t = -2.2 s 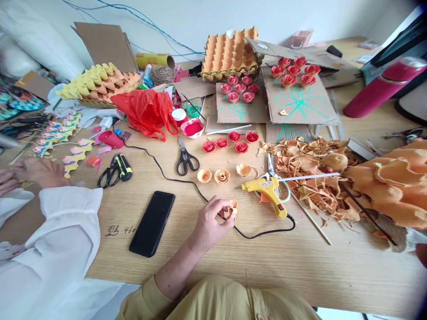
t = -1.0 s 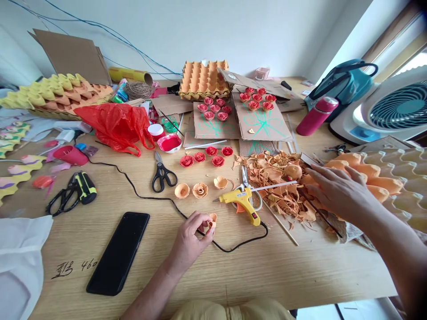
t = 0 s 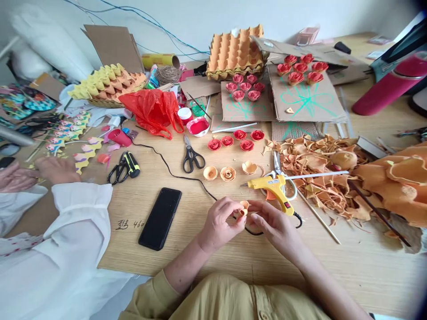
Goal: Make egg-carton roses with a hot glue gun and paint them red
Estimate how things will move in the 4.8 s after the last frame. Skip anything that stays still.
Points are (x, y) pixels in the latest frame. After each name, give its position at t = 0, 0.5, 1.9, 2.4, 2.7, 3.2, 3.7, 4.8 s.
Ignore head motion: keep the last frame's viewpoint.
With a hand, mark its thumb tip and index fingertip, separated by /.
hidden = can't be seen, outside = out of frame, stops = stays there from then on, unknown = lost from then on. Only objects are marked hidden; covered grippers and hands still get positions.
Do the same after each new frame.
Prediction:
orange egg-carton rose: (242, 211) (247, 212) (249, 214) (250, 216) (250, 217) (250, 217) (250, 218) (253, 222)
left hand: (241, 214)/(244, 214) (246, 216)/(250, 212) (248, 220)/(252, 215) (238, 214)/(246, 210) (243, 218)/(251, 213) (242, 218)/(253, 213) (238, 216)/(251, 213) (238, 215)/(242, 217)
right hand: (250, 215)/(245, 208) (251, 215)/(248, 213) (253, 217)/(249, 215) (254, 216)/(251, 213) (254, 217)/(250, 216) (254, 217)/(249, 215) (253, 217)/(249, 218) (256, 220)/(250, 219)

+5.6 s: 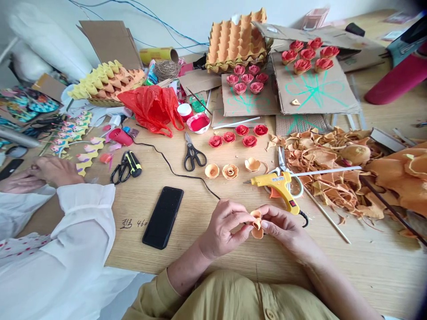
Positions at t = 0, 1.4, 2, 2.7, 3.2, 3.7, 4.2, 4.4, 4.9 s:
orange egg-carton rose: (257, 224) (242, 209) (244, 206) (254, 207) stops
left hand: (251, 223)/(255, 222) (242, 210)/(246, 207) (245, 207)/(247, 205) (248, 212)/(253, 207) (249, 212)/(254, 209) (248, 211)/(255, 209) (252, 214)/(258, 211) stops
right hand: (260, 222)/(253, 221) (275, 196)/(289, 185) (266, 213)/(258, 209) (258, 211)/(253, 210) (259, 210)/(253, 210) (260, 210)/(256, 211) (260, 210)/(257, 211) (268, 210)/(263, 210) (278, 193)/(286, 190)

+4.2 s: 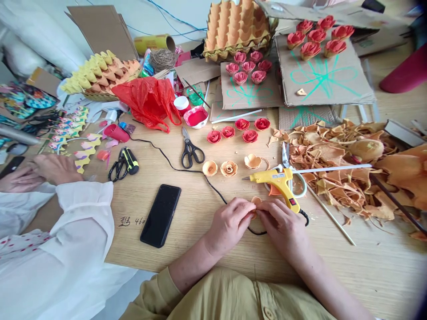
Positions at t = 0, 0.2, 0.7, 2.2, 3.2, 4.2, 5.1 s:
orange egg-carton rose: (256, 205) (255, 205) (255, 207) (238, 198) (239, 198) (240, 199) (254, 215)
yellow hot glue gun: (279, 180) (279, 180) (280, 179) (283, 202) (284, 205) (298, 191) (280, 182)
left hand: (251, 214)/(257, 211) (251, 212)/(257, 212) (249, 212)/(256, 213) (234, 202)/(239, 202) (235, 202)/(238, 202) (236, 203)/(241, 205) (247, 219)/(253, 222)
right hand: (259, 210)/(256, 211) (267, 210)/(262, 211) (279, 192)/(287, 188) (289, 210)/(275, 223) (288, 217)/(279, 226) (293, 205)/(290, 206) (280, 190)/(292, 187)

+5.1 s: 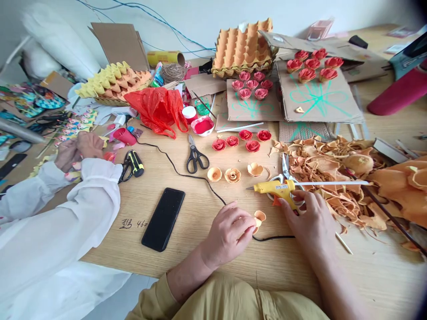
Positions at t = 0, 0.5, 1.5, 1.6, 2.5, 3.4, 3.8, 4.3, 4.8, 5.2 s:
left hand: (250, 224)/(257, 227) (248, 220)/(254, 223) (251, 219)/(254, 216) (250, 219)/(254, 216) (251, 219)/(256, 220) (252, 221)/(255, 220) (252, 221)/(256, 221) (253, 220)/(255, 221) (252, 221)/(254, 222) (255, 219)/(257, 216)
right hand: (282, 198)/(292, 195) (299, 213)/(293, 223) (262, 219)/(255, 219) (263, 217)/(258, 221) (259, 219)/(257, 223) (262, 221)/(259, 224) (262, 220)/(260, 225) (264, 220)/(261, 222) (268, 217)/(264, 222) (264, 219)/(261, 218)

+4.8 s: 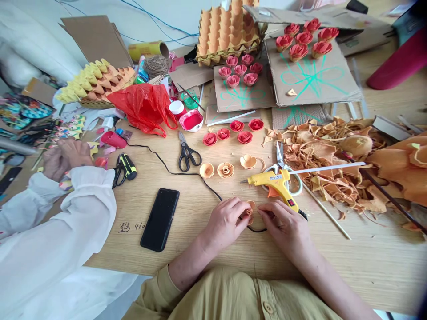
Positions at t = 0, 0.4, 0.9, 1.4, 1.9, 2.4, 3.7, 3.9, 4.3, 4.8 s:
orange egg-carton rose: (249, 212) (250, 210) (251, 212) (251, 210) (252, 210) (251, 211) (252, 213) (250, 214) (252, 216) (255, 218)
left hand: (248, 214)/(250, 216) (250, 213)/(251, 210) (251, 216)/(253, 213) (249, 214)/(252, 213) (252, 214)/(255, 212) (252, 214)/(254, 212) (253, 218)/(251, 214) (251, 217)/(249, 214) (255, 221)/(252, 218) (257, 222)/(256, 218)
right hand: (262, 211)/(259, 216) (259, 213)/(255, 212) (257, 216)/(256, 214) (257, 215)/(252, 217) (261, 216)/(256, 222) (269, 212)/(266, 215) (261, 212)/(262, 219) (274, 209)/(273, 216) (262, 215)/(259, 207) (259, 216)/(256, 218)

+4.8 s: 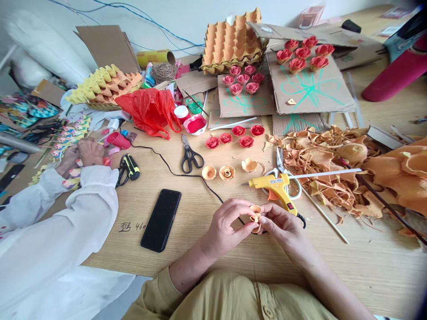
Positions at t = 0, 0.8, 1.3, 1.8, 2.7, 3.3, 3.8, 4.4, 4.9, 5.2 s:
orange egg-carton rose: (256, 219) (255, 219) (257, 220) (251, 221) (223, 194) (223, 194) (225, 195) (234, 202) (234, 201) (233, 199)
left hand: (257, 223)/(256, 219) (259, 223)/(257, 220) (263, 235)/(262, 208) (261, 233)/(255, 216) (227, 196)/(225, 188) (227, 197)/(225, 189) (229, 198)/(228, 190) (239, 205)/(238, 197) (241, 207)/(238, 194) (239, 205)/(236, 194)
right hand: (260, 217)/(257, 220) (259, 217)/(257, 220) (261, 217)/(255, 219) (261, 215)/(260, 222) (422, 201)/outside outside/(419, 182) (406, 216)/(396, 208) (273, 200)/(284, 189) (286, 194)/(291, 195) (266, 203)/(277, 197)

